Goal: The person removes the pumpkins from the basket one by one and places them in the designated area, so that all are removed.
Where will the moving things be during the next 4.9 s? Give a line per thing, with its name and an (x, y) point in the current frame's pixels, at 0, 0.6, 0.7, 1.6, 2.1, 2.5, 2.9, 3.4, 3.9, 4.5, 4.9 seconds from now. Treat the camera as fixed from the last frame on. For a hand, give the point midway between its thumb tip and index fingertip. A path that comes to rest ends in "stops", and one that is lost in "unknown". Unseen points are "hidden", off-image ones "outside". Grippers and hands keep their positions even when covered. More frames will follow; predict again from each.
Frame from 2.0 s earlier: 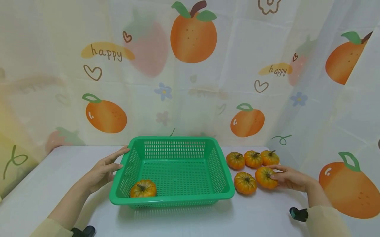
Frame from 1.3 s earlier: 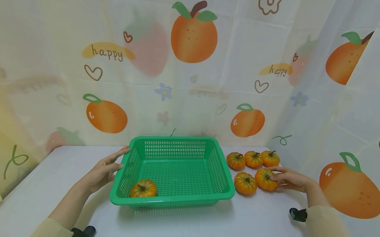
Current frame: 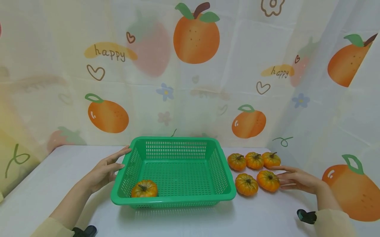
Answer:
right hand: (272, 171) (269, 162) (267, 160) (239, 142) (216, 134) (194, 135) (171, 141) (150, 159) (139, 175) (138, 184) (138, 186)

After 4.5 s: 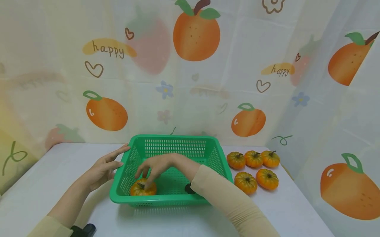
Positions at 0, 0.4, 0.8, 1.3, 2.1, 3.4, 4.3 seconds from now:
small orange pumpkin: (143, 188) (143, 188) (144, 189) (145, 187) (146, 184) (157, 166) (180, 157)
right hand: (137, 183) (137, 185) (138, 185) (140, 184) (140, 179) (152, 159) (175, 149)

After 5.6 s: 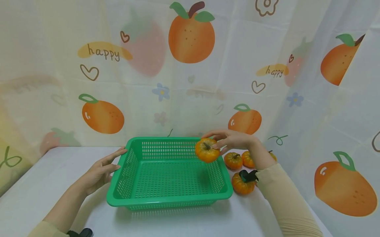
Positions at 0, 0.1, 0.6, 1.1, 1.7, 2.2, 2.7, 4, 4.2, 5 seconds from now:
small orange pumpkin: (208, 150) (210, 150) (221, 151) (232, 155) (250, 155) (261, 157) (269, 162) (280, 173) stops
right hand: (204, 142) (206, 142) (218, 144) (229, 146) (248, 148) (259, 150) (267, 155) (277, 164) (276, 165) (275, 167)

